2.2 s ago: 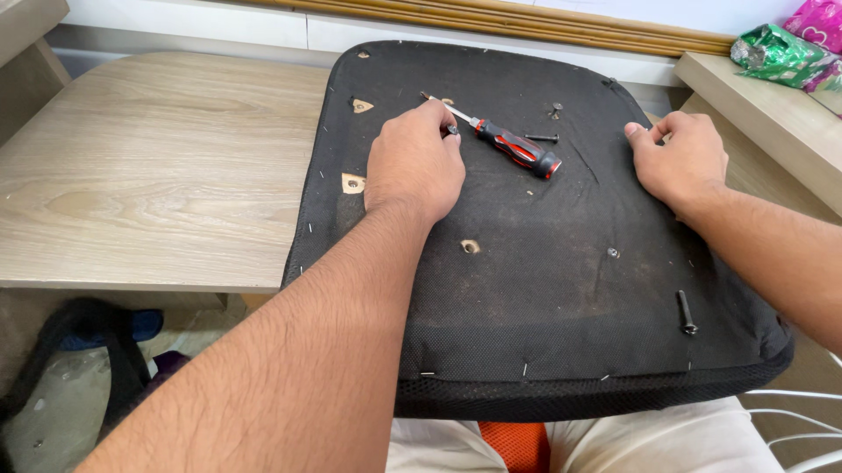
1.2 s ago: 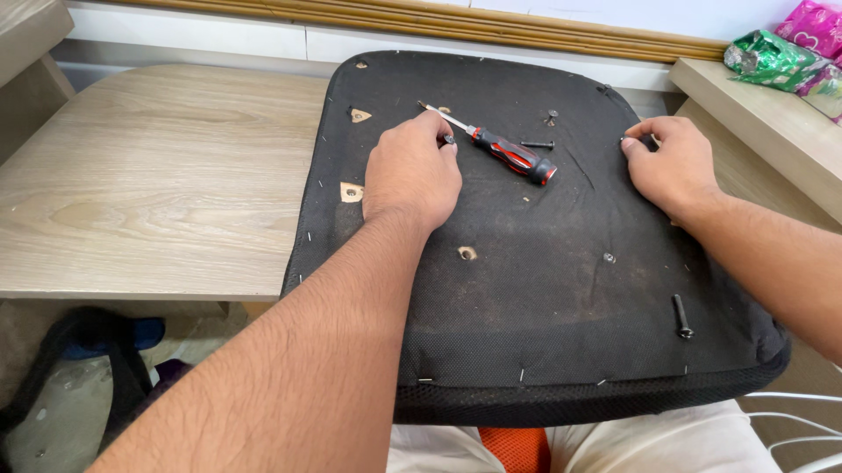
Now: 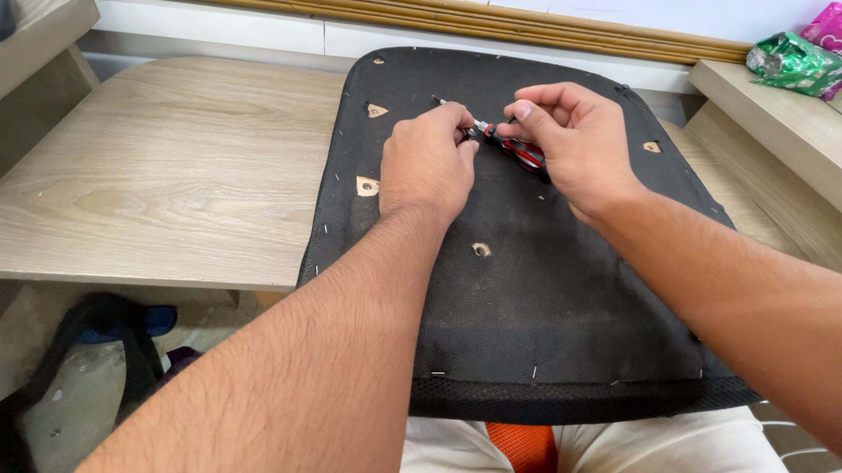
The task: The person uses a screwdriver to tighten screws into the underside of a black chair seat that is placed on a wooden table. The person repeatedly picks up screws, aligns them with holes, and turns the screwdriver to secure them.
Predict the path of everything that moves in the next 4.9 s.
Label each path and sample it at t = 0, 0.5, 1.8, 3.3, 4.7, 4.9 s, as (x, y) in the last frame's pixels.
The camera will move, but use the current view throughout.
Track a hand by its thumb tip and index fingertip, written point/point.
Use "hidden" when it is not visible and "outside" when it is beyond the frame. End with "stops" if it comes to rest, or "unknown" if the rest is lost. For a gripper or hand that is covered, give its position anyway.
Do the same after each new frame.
red and black screwdriver: (516, 148) (516, 148) (516, 148) (516, 148) (622, 123) (628, 112)
short black screw: (512, 120) (486, 131) (483, 130) (478, 135) (484, 146) (484, 148)
left hand: (474, 144)/(471, 126) (485, 140)/(478, 137) (477, 140)/(471, 137) (481, 141)/(472, 131) (479, 158)/(468, 159) (479, 160)/(467, 161)
right hand: (521, 106)/(516, 98) (496, 112)/(496, 107) (501, 116)/(490, 111) (501, 117)/(495, 112) (627, 130)/(635, 120) (635, 131)/(643, 112)

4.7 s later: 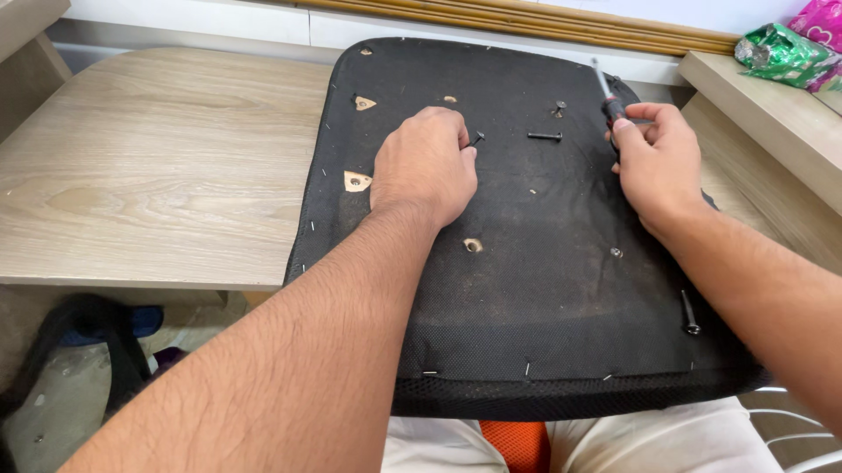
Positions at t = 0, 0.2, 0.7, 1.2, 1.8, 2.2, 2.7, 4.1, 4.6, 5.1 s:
red and black screwdriver: (614, 114) (619, 103) (603, 121) (617, 107) (599, 131) (597, 131) (626, 104) (597, 120) (622, 104) (596, 126)
right hand: (619, 123)/(627, 112) (627, 123)/(635, 104) (612, 128)/(616, 110) (628, 118)/(633, 95) (611, 137)/(611, 122) (610, 138)/(607, 122) (638, 113)/(639, 92) (610, 134)/(606, 109) (639, 120)/(639, 96) (615, 133)/(611, 116)

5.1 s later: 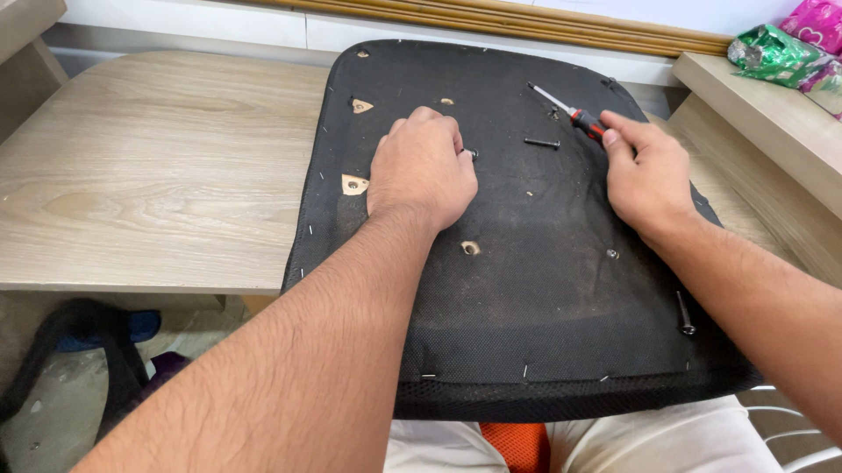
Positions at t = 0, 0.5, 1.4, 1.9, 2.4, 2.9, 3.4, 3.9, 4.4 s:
red and black screwdriver: (592, 127) (614, 111) (607, 122) (615, 112) (629, 109) (621, 115) (609, 124) (608, 120) (610, 127)
short black screw: (474, 154) (475, 154) (475, 155) (474, 154) (474, 151) hidden hidden hidden (441, 135)
left hand: (468, 155)/(455, 154) (466, 156)/(456, 156) (467, 156)/(455, 155) (467, 155)/(454, 154) (467, 152)/(455, 152) (459, 145)/(448, 146) (460, 145)/(452, 150) (418, 130)/(411, 137) (404, 121)/(399, 124)
right hand: (611, 135)/(606, 117) (635, 119)/(628, 105) (631, 117)/(621, 111) (638, 113)/(626, 107) (657, 109)/(644, 99) (652, 116)/(651, 98) (629, 127)/(623, 116) (633, 123)/(629, 108) (636, 125)/(632, 107)

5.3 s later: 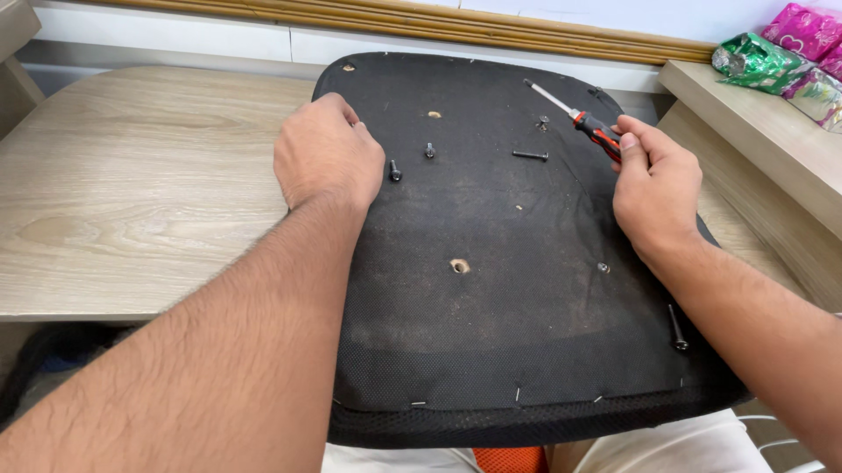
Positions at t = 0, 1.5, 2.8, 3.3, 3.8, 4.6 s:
red and black screwdriver: (599, 134) (593, 122) (440, 127) (449, 116) (433, 126) (433, 125)
left hand: (355, 129)/(352, 130) (346, 114)/(337, 105) (345, 124)/(300, 81) (344, 120)/(301, 80) (343, 122)/(305, 84) (343, 124)/(306, 87)
right hand: (626, 135)/(620, 119) (603, 133)/(605, 119) (455, 148)/(460, 124) (465, 140)/(469, 118) (452, 142)/(447, 114) (455, 146)/(448, 117)

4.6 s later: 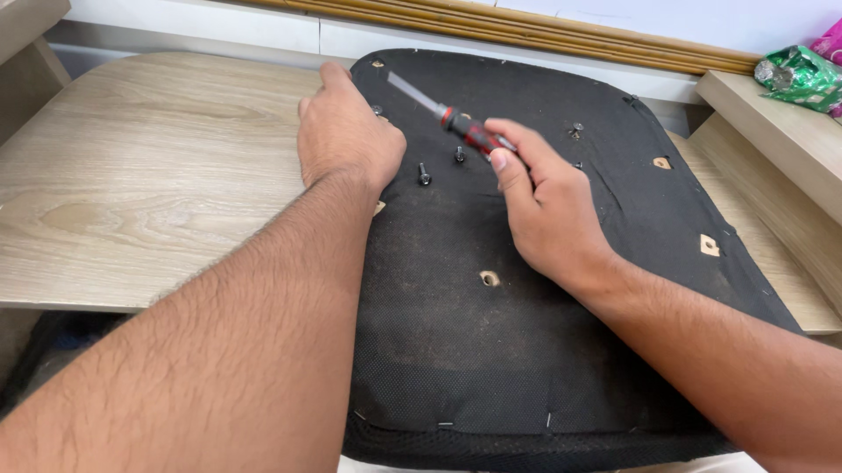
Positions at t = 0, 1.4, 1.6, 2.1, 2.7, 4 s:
red and black screwdriver: (475, 134) (480, 134) (520, 118) (520, 128) (487, 149) (494, 125)
black screw: (378, 112) (427, 123) (427, 123) hidden hidden (379, 112)
left hand: (378, 128)/(342, 88) (379, 127)/(356, 90) (388, 130)/(377, 91) (401, 129)/(413, 119) (369, 117)/(375, 104) (372, 124)/(353, 92)
right hand: (497, 158)/(490, 126) (507, 150)/(495, 126) (547, 138)/(535, 114) (545, 141)/(533, 127) (510, 158)/(500, 142) (516, 146)/(514, 118)

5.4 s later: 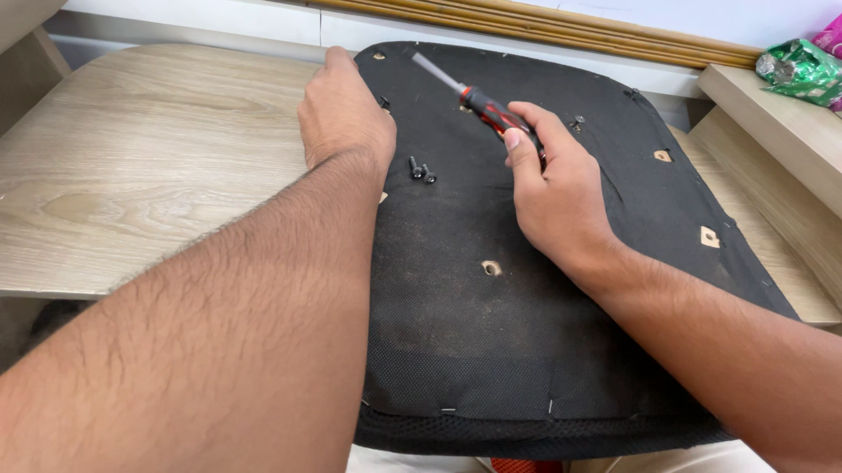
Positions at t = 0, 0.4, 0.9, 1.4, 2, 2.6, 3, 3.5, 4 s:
red and black screwdriver: (495, 114) (495, 114) (479, 129) (487, 124) (478, 140) (567, 96) (803, 65) (770, 37) (680, 106)
left hand: (367, 109)/(350, 78) (370, 111)/(351, 78) (373, 112)/(352, 80) (371, 110)/(338, 66) (373, 110)/(352, 73) (405, 125)/(375, 89) (543, 166)/(508, 122) (589, 218)/(544, 157) (611, 246)/(575, 141)
right hand: (512, 137)/(512, 110) (508, 140)/(508, 107) (499, 148)/(495, 115) (500, 150)/(497, 111) (490, 155)/(490, 116) (594, 116)/(583, 102) outside outside/(833, 43) (767, 42)/(689, 103)

